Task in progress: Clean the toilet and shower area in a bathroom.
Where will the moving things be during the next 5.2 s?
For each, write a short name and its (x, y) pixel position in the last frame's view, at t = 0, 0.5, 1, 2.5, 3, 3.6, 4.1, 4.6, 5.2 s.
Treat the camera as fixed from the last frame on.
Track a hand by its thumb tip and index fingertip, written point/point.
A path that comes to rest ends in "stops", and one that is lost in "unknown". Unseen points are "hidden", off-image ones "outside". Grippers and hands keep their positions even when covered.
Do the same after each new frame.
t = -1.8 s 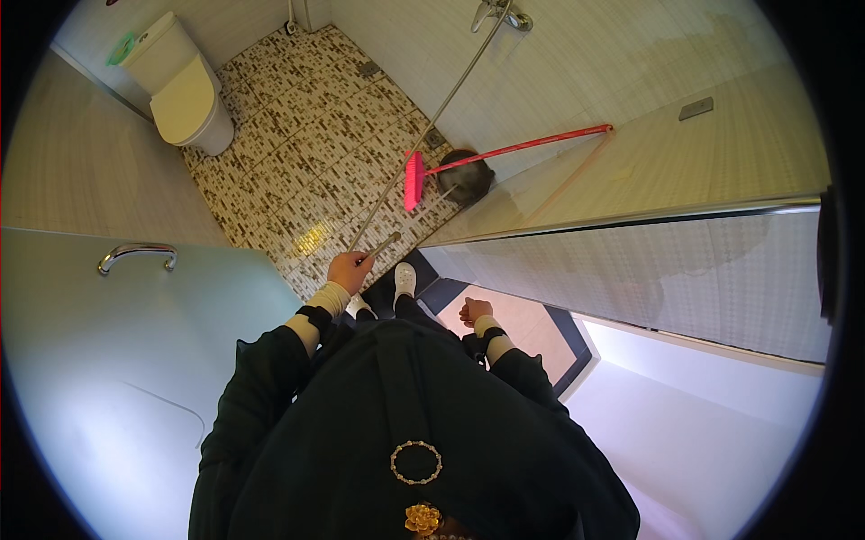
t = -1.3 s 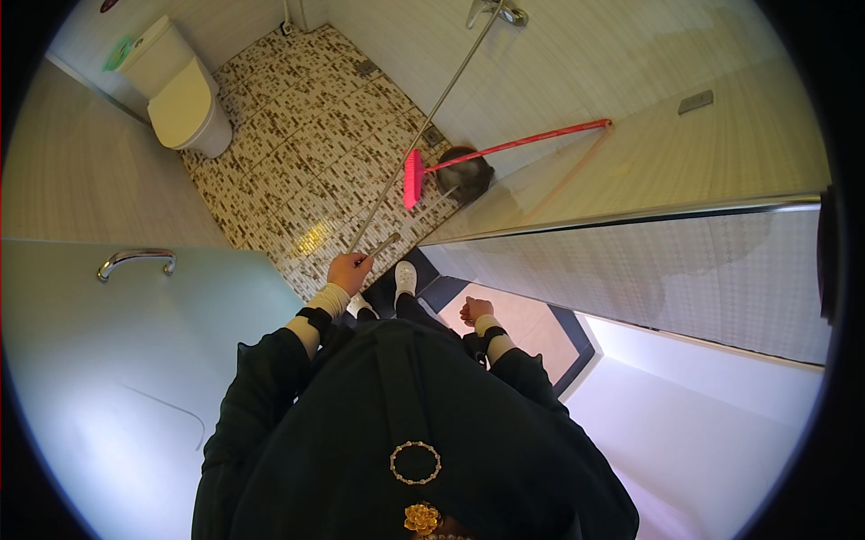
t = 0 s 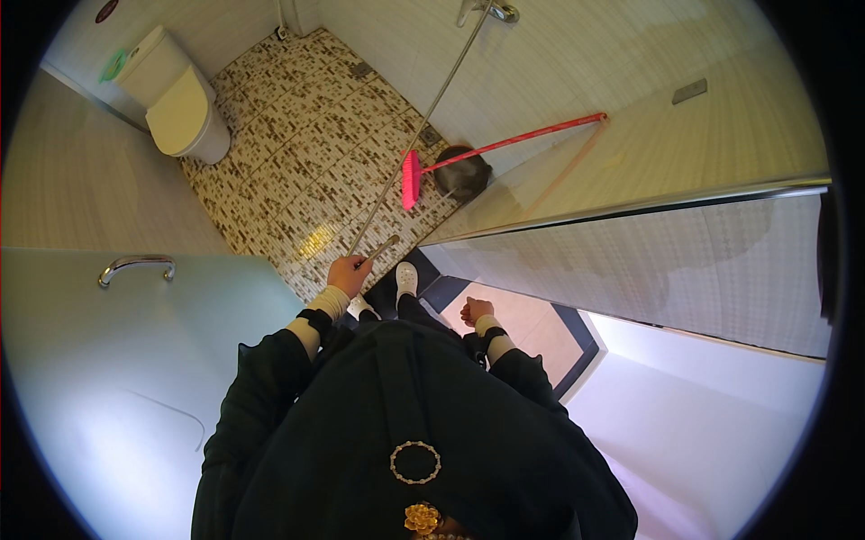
metal shower hose: (408, 146) (409, 145) (403, 150) (390, 130) (388, 131) (393, 130) (395, 129) (397, 128) (398, 121)
left hand: (370, 262)/(363, 263) (371, 262)/(365, 263) (367, 261)/(363, 260) (370, 223)/(367, 225) (373, 221)/(369, 224) (376, 213)/(373, 218) (380, 214)/(377, 218) (384, 209)/(380, 212) (398, 191)/(395, 194)
right hand: (467, 297)/(463, 306) (467, 297)/(463, 306) (459, 293)/(456, 303) (470, 32)/(476, 35) (465, 30)/(467, 31) stops

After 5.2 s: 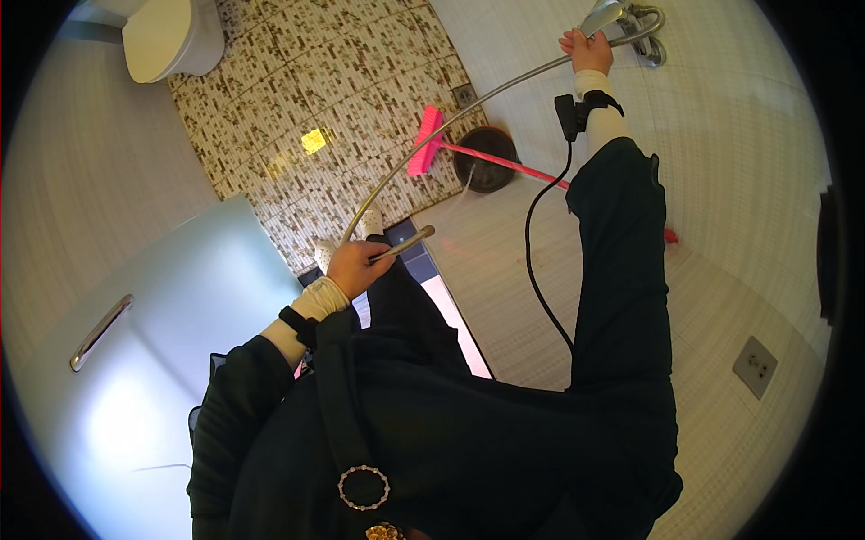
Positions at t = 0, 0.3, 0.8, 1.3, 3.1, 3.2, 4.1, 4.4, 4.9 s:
metal shower hose: (424, 142) (429, 138) (430, 129) (430, 137) (188, 141) (191, 134) (172, 28) (136, 34) (122, 9)
left hand: (392, 260)/(389, 253) (401, 254)/(397, 246) (414, 252)/(409, 244) (416, 248)/(411, 243) (55, 182)/(60, 172) (57, 172)/(62, 162) (63, 67)/(71, 60) (66, 61)/(71, 55) unknown
right hand: (574, 31)/(574, 32) (575, 31)/(574, 32) (574, 31)/(574, 33) (575, 31)/(574, 32) (433, 126)/(433, 118) (422, 116)/(420, 108) (368, 7)/(364, 6) outside outside

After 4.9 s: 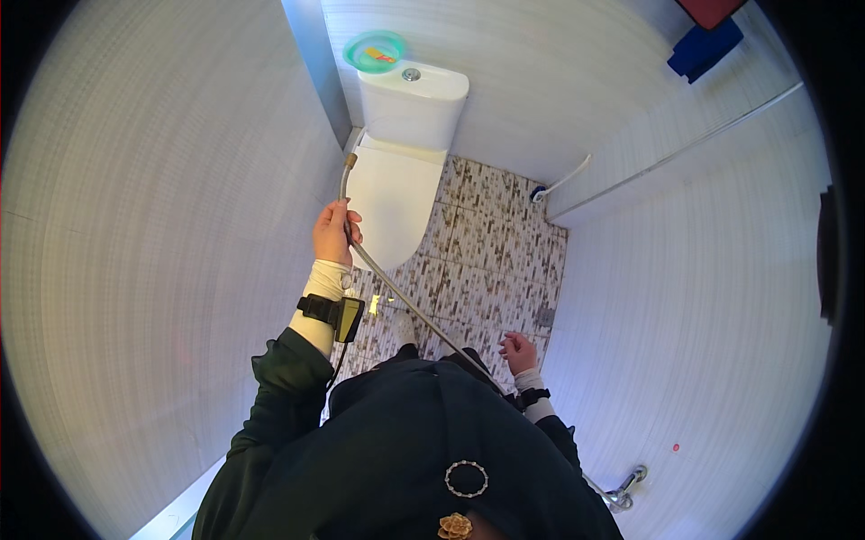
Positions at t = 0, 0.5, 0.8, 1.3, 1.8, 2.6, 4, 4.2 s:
metal shower hose: (403, 297) (404, 289) (416, 279) (414, 290) (410, 288) (419, 299) (480, 199) (477, 202)
left hand: (342, 202)/(351, 203) (354, 197)/(360, 198) (367, 200)/(375, 199) (360, 216)/(368, 218) (346, 222)/(353, 222) (368, 226)/(374, 227) (430, 171)/(431, 174) (429, 175)/(430, 178)
right hand: (507, 340)/(505, 337) (450, 319)/(443, 315) (470, 325)/(466, 325) (473, 326)/(472, 323) (475, 322)/(474, 318) (479, 331)/(480, 327) (577, 170)/(576, 166) (580, 168)/(580, 166)

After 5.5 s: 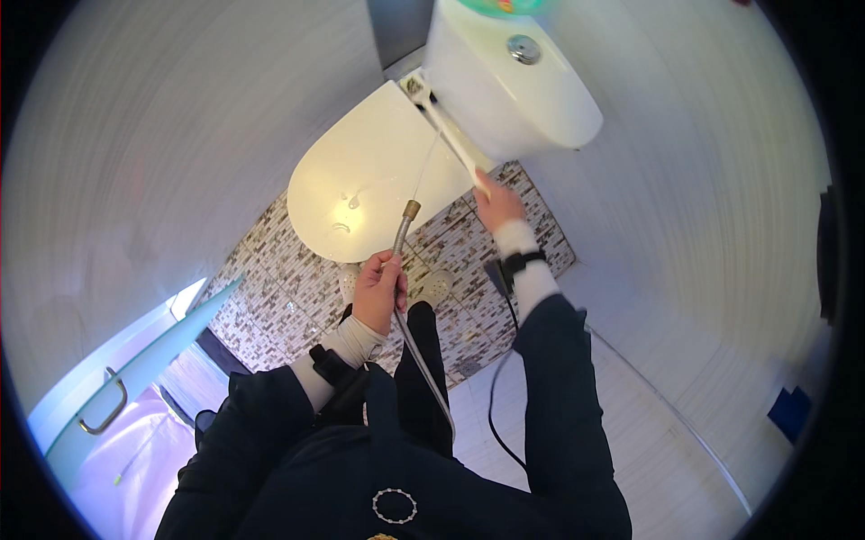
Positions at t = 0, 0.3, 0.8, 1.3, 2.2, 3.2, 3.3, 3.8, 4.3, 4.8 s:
metal shower hose: (414, 348) (387, 338) (380, 347) (381, 352) (379, 365) (363, 377) (362, 377) (370, 379) (386, 378) (397, 396)
white toilet brush with blue bristles: (450, 138) (466, 173) (441, 122) (414, 144) (484, 230) (512, 173) (515, 170) (560, 176) (572, 174) (578, 179)
left hand: (397, 259)/(405, 258) (381, 259)/(390, 257) (376, 264)/(384, 261) (369, 267)/(375, 267) (378, 282)/(384, 282) (358, 276)/(371, 272) (359, 277)/(372, 273) (369, 274)/(379, 272) (379, 280)/(395, 276) (382, 293)/(402, 287)
right hand: (480, 195)/(480, 175) (498, 246)/(501, 223) (468, 183)/(472, 160) (448, 216)/(456, 195) (489, 295)/(500, 278) (539, 321)/(555, 298) (541, 321)/(559, 297) (562, 313)/(581, 291) (566, 309)/(585, 286) (571, 302)/(590, 280)

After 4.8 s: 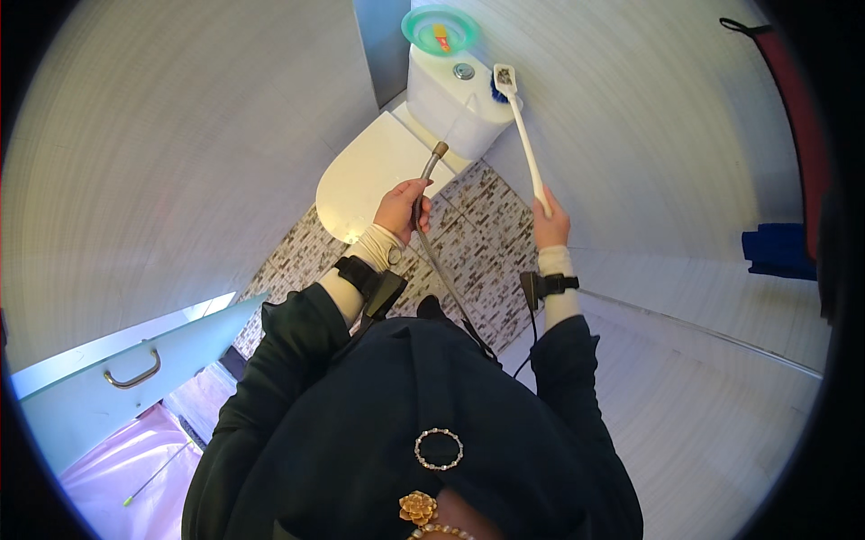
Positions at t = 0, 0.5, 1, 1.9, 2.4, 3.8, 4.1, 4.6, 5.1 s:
metal shower hose: (437, 266) (445, 261) (443, 260) (433, 269) (431, 264) (413, 266) (416, 277) (436, 289) (447, 283)
white toilet brush with blue bristles: (524, 138) (501, 139) (468, 107) (477, 178) (441, 132) (467, 155) (421, 190) (454, 213) (461, 223)
left hand: (423, 182)/(433, 185) (422, 179)/(429, 179) (411, 182)/(418, 181) (403, 206)/(407, 209) (404, 201)/(408, 203) (384, 207)/(388, 211) (399, 216)/(402, 223) (431, 231)/(432, 236) (446, 227)/(445, 232)
right hand: (537, 201)/(545, 189) (529, 212)/(536, 192) (517, 171)/(513, 147) (503, 213)/(502, 199) (457, 159)/(461, 148) (477, 193)/(480, 180) (444, 233)/(445, 220) (465, 258)/(467, 245) (469, 272)/(472, 258)

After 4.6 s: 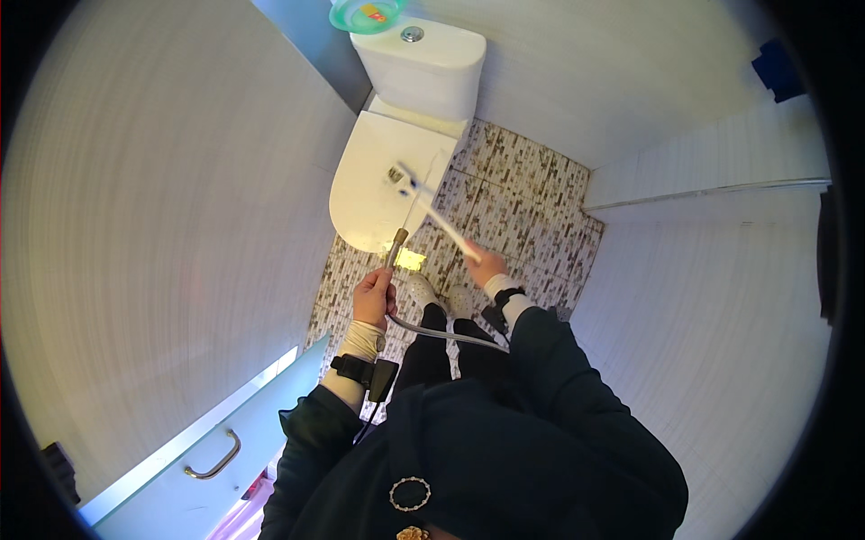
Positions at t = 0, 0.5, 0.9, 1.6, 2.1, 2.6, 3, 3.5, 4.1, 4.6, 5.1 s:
metal shower hose: (416, 329) (424, 320) (406, 336) (364, 367) (352, 372) (342, 373) (340, 379) (355, 389) (383, 371) (396, 352) (395, 350)
white toilet brush with blue bristles: (435, 216) (449, 224) (418, 234) (383, 236) (381, 262) (396, 273) (391, 280) (399, 295) (435, 271) (426, 250) (450, 215)
left hand: (388, 271)/(395, 272) (401, 260)/(405, 263) (375, 284)/(381, 285) (321, 326)/(328, 329) (302, 330)/(306, 332) (302, 330)/(308, 330) (304, 338)/(311, 344) (321, 351)/(326, 350) (357, 327)/(362, 328) (372, 304)/(377, 304) (375, 300)/(379, 302)
right hand: (466, 261)/(466, 243) (476, 275)/(476, 257) (452, 275)/(453, 256) (416, 273)/(415, 256) (407, 293)/(410, 275) (419, 309)/(427, 293) (415, 323)/(419, 305) (429, 336)/(430, 319) (465, 318)/(467, 299) (454, 295)/(456, 277) (462, 271)/(472, 257)

